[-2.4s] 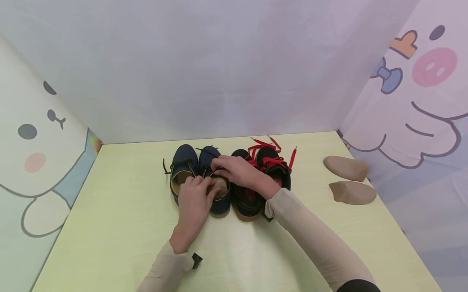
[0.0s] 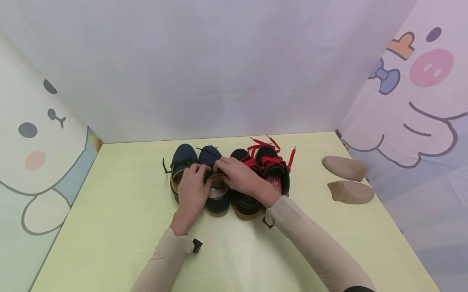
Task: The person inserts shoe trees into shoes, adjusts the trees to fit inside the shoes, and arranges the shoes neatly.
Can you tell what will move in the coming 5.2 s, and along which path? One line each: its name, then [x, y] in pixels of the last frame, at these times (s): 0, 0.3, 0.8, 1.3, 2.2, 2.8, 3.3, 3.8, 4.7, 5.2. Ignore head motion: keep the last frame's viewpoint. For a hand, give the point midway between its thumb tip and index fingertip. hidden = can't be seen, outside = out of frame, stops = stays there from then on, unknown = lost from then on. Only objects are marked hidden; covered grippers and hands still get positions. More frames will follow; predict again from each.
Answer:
left hand: [209, 177] [208, 177] [208, 177] [208, 177] [208, 176] [208, 176] [216, 174] [226, 175] [241, 176] [241, 175]
right hand: [217, 176] [218, 175] [218, 175] [218, 175] [218, 173] [220, 174] [222, 175] [234, 177] [254, 179] [269, 177]

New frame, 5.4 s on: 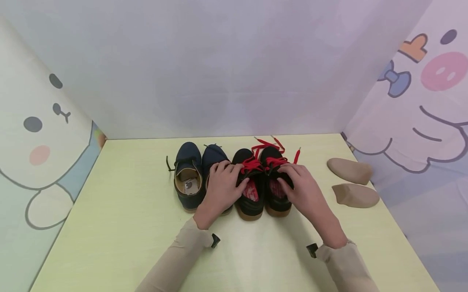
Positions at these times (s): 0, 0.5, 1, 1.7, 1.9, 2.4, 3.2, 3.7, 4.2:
right hand: [280, 178] [298, 178] [316, 181] [337, 184] [341, 187] [347, 193] [351, 196] [353, 194] [353, 199]

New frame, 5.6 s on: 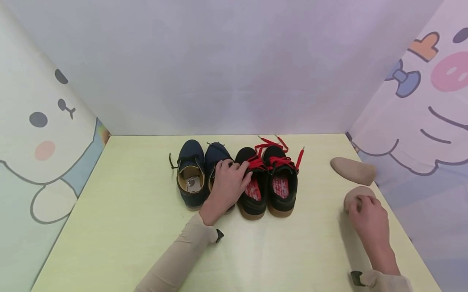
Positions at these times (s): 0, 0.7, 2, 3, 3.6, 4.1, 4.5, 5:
beige shoe tree: [360, 199] [355, 199] [321, 191] [282, 191] [267, 191] [259, 190] [255, 187] [254, 186]
right hand: [362, 202] [359, 202] [325, 199] [284, 199] [270, 201] [260, 196] [255, 193] [250, 189]

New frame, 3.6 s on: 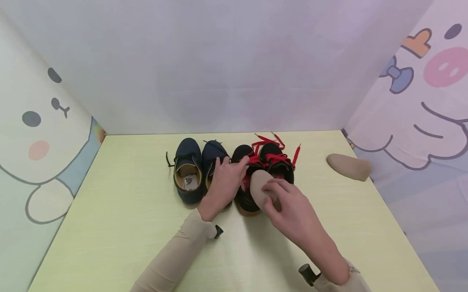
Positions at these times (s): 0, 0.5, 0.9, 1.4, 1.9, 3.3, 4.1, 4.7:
beige shoe tree: [264, 188] [256, 186] [252, 184] [250, 183] stops
right hand: [266, 198] [257, 193] [252, 190] [247, 187] [250, 180] stops

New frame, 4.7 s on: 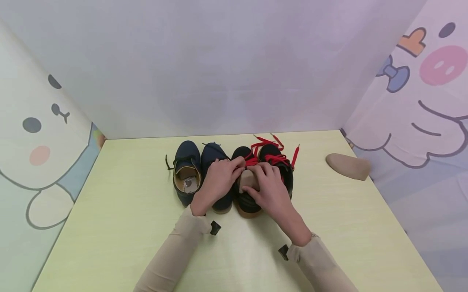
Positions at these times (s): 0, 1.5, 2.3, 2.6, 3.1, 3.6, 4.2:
right hand: [247, 181] [245, 178] [248, 174] [248, 175] [252, 173] [251, 168] [252, 172]

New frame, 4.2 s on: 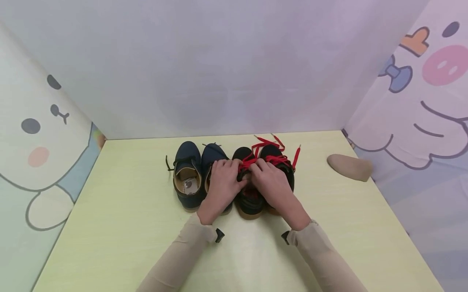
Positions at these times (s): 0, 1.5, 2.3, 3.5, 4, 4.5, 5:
left hand: [244, 175] [244, 172] [265, 172] [274, 164] stops
right hand: [253, 173] [255, 173] [273, 170] [307, 162] [319, 160] [332, 162] [345, 162]

